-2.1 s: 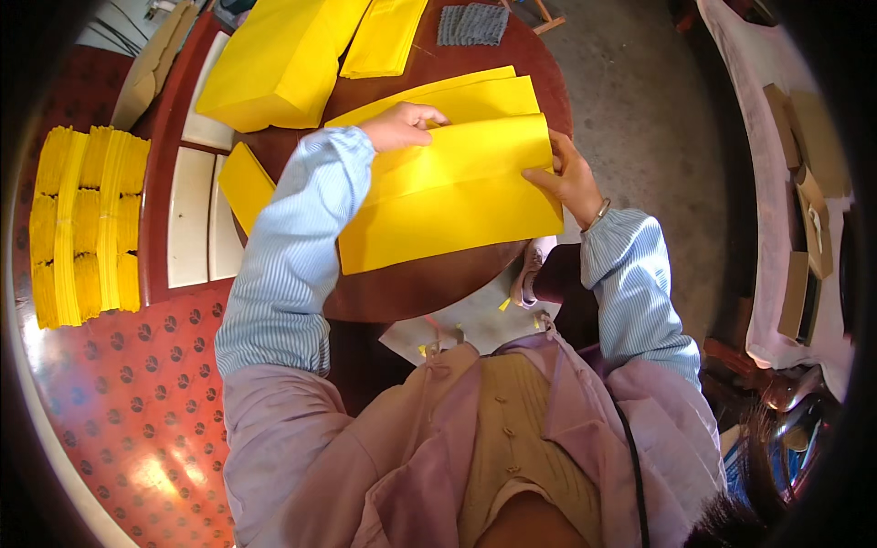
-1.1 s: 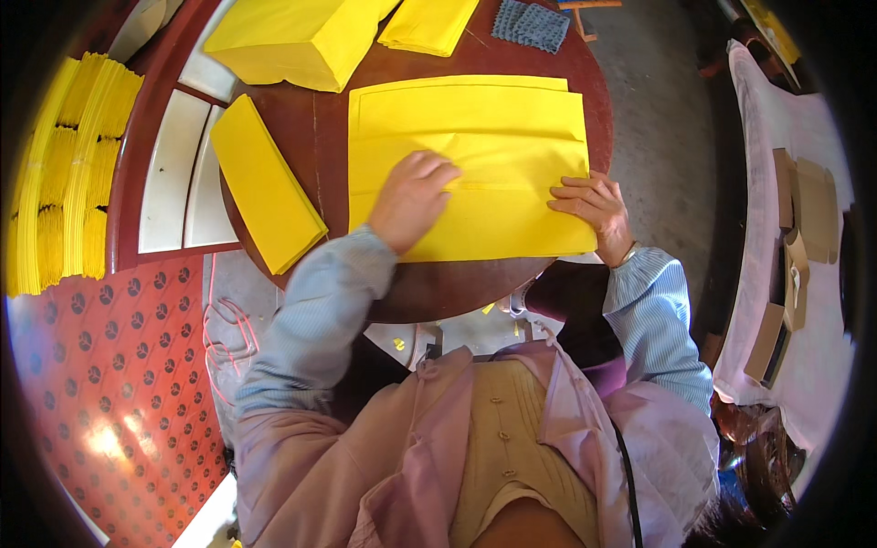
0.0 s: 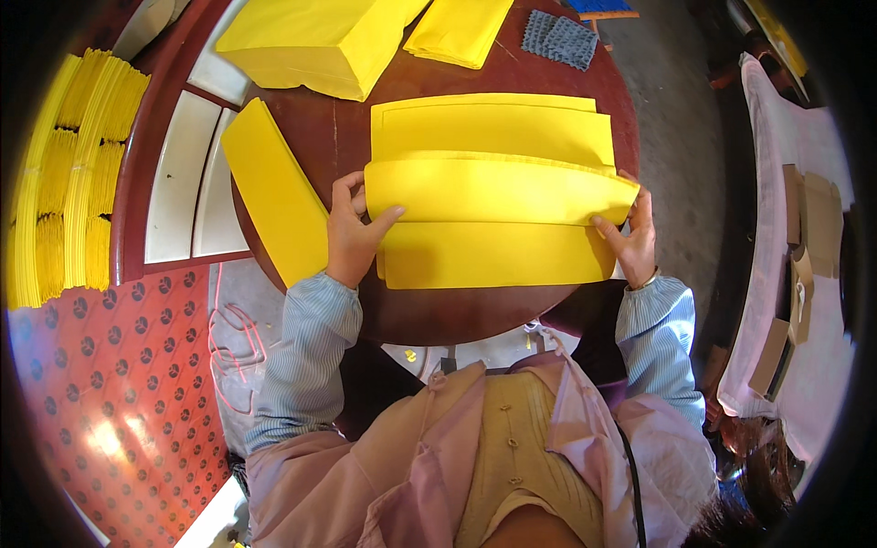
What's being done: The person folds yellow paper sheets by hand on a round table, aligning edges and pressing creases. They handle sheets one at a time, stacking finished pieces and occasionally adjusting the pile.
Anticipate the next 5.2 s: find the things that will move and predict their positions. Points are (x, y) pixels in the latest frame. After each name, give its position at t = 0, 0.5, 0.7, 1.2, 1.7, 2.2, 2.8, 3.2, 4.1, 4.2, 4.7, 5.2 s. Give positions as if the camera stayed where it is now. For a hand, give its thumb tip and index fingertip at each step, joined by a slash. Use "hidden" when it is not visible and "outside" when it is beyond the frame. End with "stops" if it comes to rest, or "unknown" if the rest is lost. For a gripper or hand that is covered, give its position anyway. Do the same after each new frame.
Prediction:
yellow paper sheet: (499, 189) (497, 192) (490, 195) (497, 195) (489, 197) (499, 209) (494, 191) (493, 191) (488, 190) (489, 191) (492, 189) (495, 226)
left hand: (399, 209)/(365, 177) (404, 224)/(368, 169) (402, 212)/(365, 168) (394, 209)/(348, 168) (405, 227)/(364, 169) (403, 223)/(395, 198) (400, 214)/(372, 182) (396, 215)/(366, 180) (394, 209)/(365, 179) (396, 208)/(363, 178) (397, 211)/(367, 179) (396, 219)/(396, 209)
right hand: (594, 216)/(618, 176) (596, 226)/(630, 172) (596, 214)/(629, 170) (596, 215)/(629, 176) (596, 213)/(623, 170) (596, 221)/(605, 186) (602, 209)/(620, 170) (601, 205)/(624, 173) (609, 200)/(623, 171) (610, 199)/(624, 171) (611, 200)/(623, 174) (595, 216)/(600, 199)

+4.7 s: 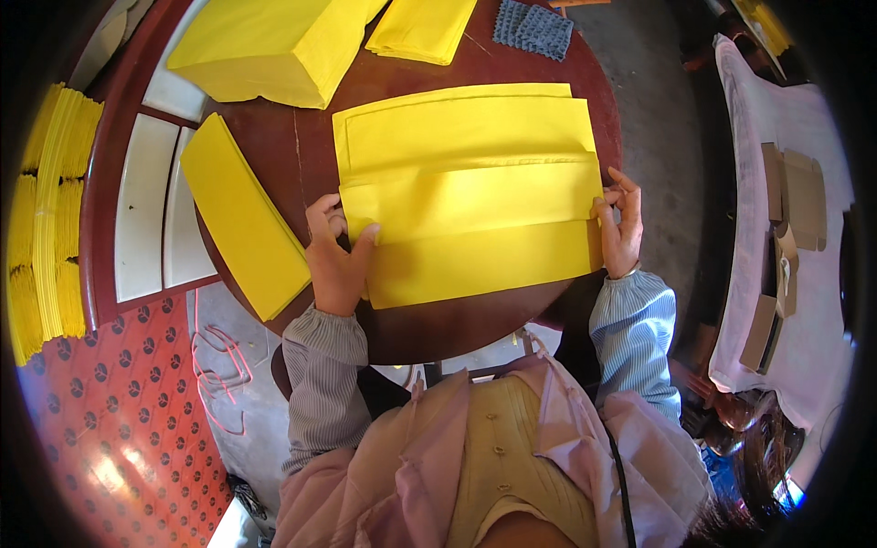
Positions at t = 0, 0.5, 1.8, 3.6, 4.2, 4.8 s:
yellow paper sheet: (474, 199) (479, 237) (480, 195) (475, 197) (481, 212) (475, 201)
left hand: (374, 229)/(338, 197) (373, 238)/(373, 227) (374, 227)/(359, 210) (393, 221)/(410, 184) (450, 217)/(426, 176) (446, 218)/(425, 176)
right hand: (599, 200)/(610, 172) (582, 216)/(587, 199) (601, 207)/(605, 202) (592, 197)/(591, 175) (471, 214)/(462, 175) (522, 203)/(515, 164)

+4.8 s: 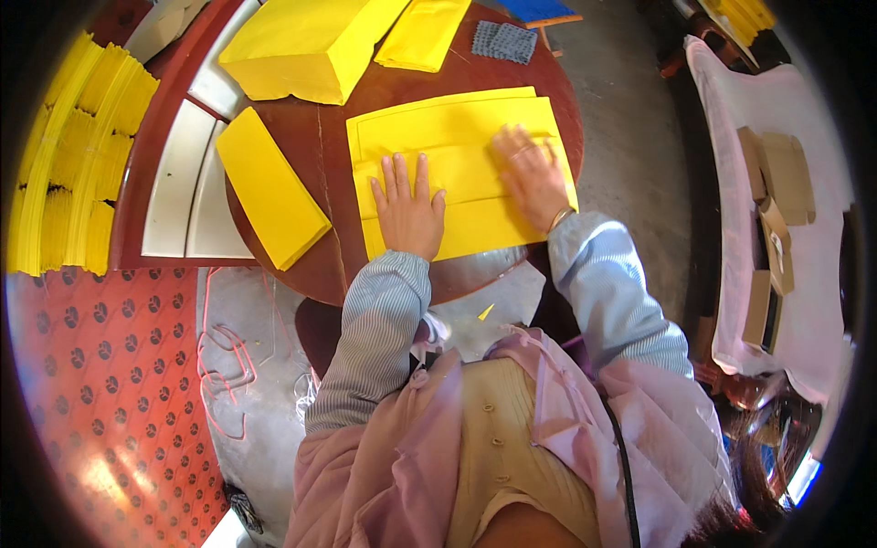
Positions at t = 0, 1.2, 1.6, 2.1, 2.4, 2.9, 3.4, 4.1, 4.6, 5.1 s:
left hand: (440, 192)/(422, 156) (440, 202)/(430, 196) (420, 197)/(413, 193) (425, 196)/(441, 179) (407, 219)/(411, 208) (411, 206)/(414, 190) (423, 219)/(423, 209) (434, 216)/(452, 197) (415, 221)/(410, 213) (407, 220)/(414, 209)
right hand: (503, 176)/(493, 143) (483, 203)/(486, 196) (498, 189)/(503, 180) (478, 191)/(462, 174) (507, 207)/(497, 194) (539, 196)/(541, 191) (543, 217)/(539, 205) (519, 204)/(510, 189) (529, 212)/(533, 203) (547, 199)/(550, 193)

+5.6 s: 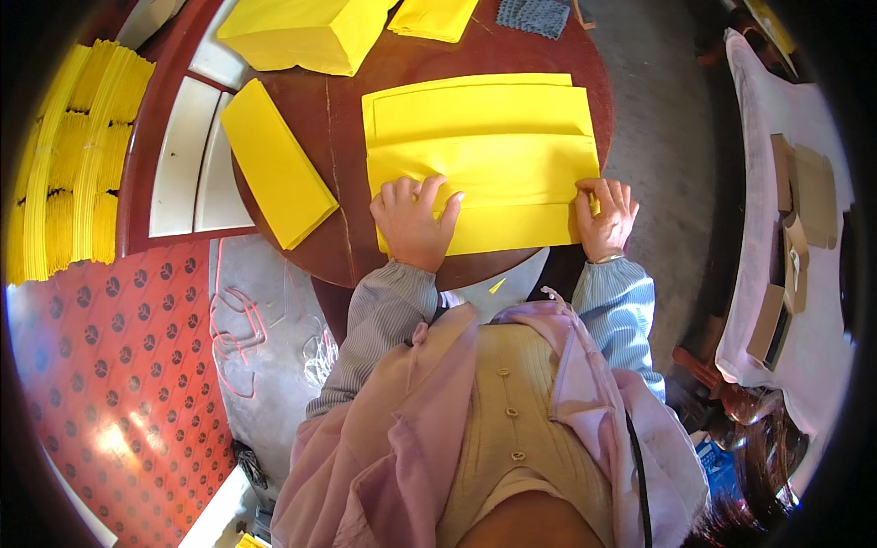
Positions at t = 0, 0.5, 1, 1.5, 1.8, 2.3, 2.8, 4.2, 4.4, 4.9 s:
yellow paper sheet: (485, 171) (489, 169) (492, 165) (484, 163) (485, 161) (481, 163) (480, 173) (280, 156) stops
left hand: (454, 199)/(441, 182) (446, 203)/(436, 188) (438, 171)/(418, 161) (461, 170)/(452, 130) (462, 168)/(447, 130) (434, 173)/(399, 135) (464, 237)/(473, 218) (265, 143)/(266, 142) (268, 141)/(266, 140) (309, 122)/(278, 103)
right hand: (584, 193)/(585, 186) (531, 202)/(529, 190) (565, 185)/(568, 173) (559, 186)/(559, 164) (452, 186)/(459, 138) (546, 154)/(553, 122) (559, 142)/(560, 132) (321, 189)/(322, 181) (321, 187)/(322, 181) (321, 192)/(322, 193)

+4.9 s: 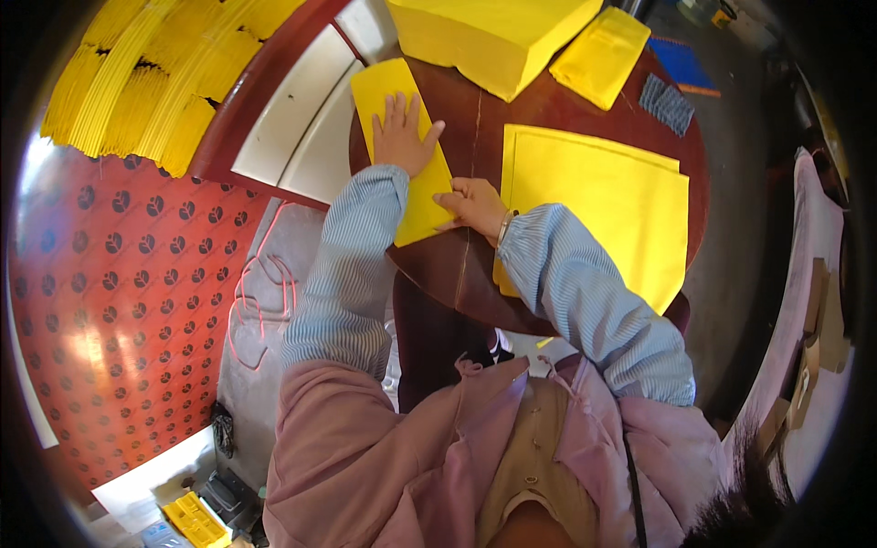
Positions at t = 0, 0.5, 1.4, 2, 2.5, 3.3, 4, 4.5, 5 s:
yellow paper sheet: (602, 56) (602, 56) (614, 53) (616, 50) (622, 219) (591, 224) (605, 229) stops
left hand: (440, 126)/(412, 95) (426, 128)/(401, 97) (551, 89)/(560, 70) (568, 80)/(561, 93) (544, 248)/(546, 216) (553, 284)/(572, 268) (571, 255)/(589, 196) (521, 176)/(542, 150) (546, 217)/(569, 194)
right hand: (437, 199)/(434, 200) (585, 167)/(578, 164) (601, 82)/(590, 89) (587, 65)/(585, 74) (654, 215)/(644, 204) (650, 299)/(657, 284) (633, 266)/(632, 245) (563, 280)/(559, 263) (568, 270)/(564, 251)

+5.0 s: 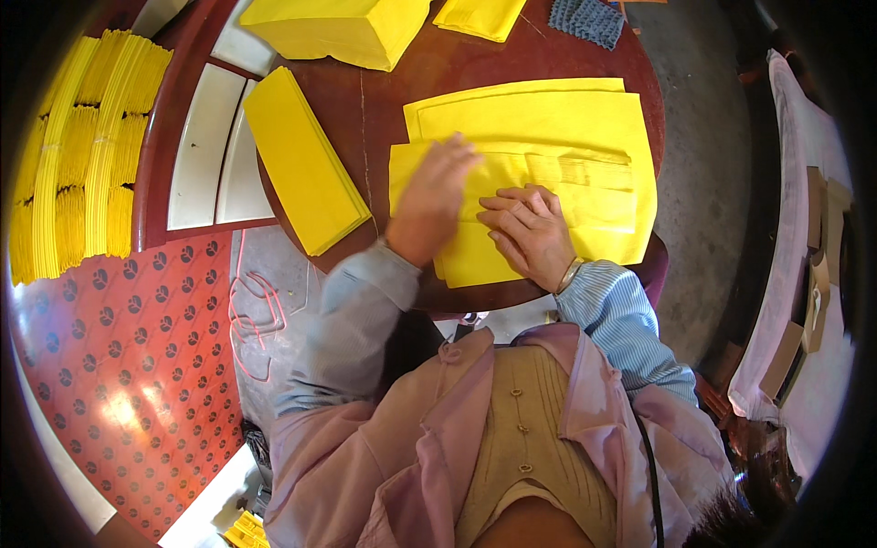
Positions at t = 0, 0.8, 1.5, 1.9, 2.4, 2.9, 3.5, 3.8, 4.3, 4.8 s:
yellow paper sheet: (513, 185) (517, 185) (500, 176) (514, 186) (430, 168) (300, 145) (317, 150) (316, 150) (317, 161) (320, 159)
left hand: (457, 183)/(476, 152) (470, 187)/(437, 139) (504, 260)/(512, 235) (480, 194)/(484, 179) (400, 181)/(398, 155) (268, 119)/(276, 110) (286, 125)/(283, 124) (277, 122)/(253, 118) (327, 95)/(299, 77) (333, 94)/(309, 71)
right hand: (498, 233)/(487, 215) (581, 195)/(592, 157) (594, 180)/(606, 158) (612, 191)/(598, 159) (551, 226)/(537, 205) (329, 188)/(335, 176) (352, 202)/(352, 189) (347, 200)/(355, 190) (346, 211)/(346, 188) (352, 255)/(323, 223)

